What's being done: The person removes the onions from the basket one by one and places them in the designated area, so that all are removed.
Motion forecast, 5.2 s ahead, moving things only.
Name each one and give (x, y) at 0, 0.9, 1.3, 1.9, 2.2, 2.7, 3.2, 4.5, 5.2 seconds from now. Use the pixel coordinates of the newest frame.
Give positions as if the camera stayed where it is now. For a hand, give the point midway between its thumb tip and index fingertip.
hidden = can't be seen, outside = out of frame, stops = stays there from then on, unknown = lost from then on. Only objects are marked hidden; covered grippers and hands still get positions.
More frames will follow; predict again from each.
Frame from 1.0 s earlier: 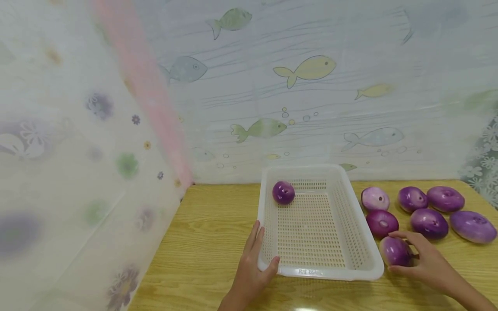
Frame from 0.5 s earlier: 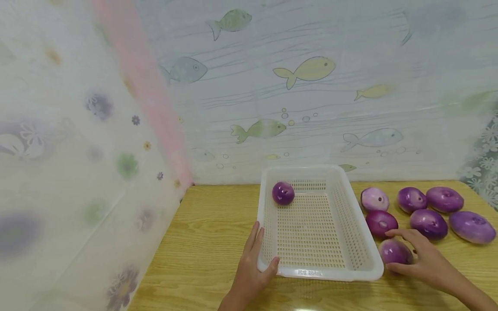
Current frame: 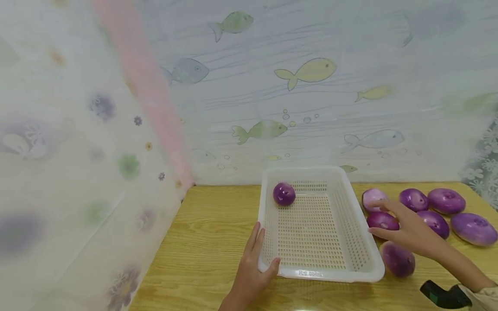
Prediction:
glossy purple onion with a white end: (284, 194) (284, 194) (284, 194) (284, 194) (282, 194) (284, 203) (284, 198) (324, 177) (366, 187)
right hand: (365, 218) (318, 196) (301, 193) (282, 193) (275, 196) (274, 203) (277, 198) (318, 178) (357, 185)

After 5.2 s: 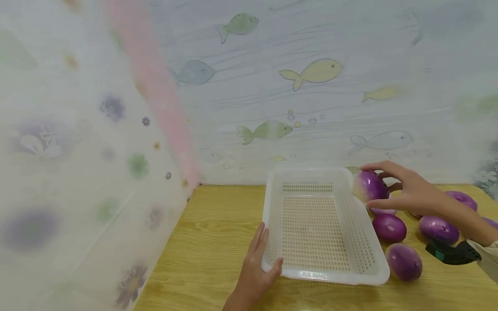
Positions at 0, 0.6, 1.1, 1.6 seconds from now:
glossy purple onion with a white end: (370, 188) (412, 208) (434, 230) (452, 253)
right hand: (362, 187) (402, 204) (423, 223) (440, 242)

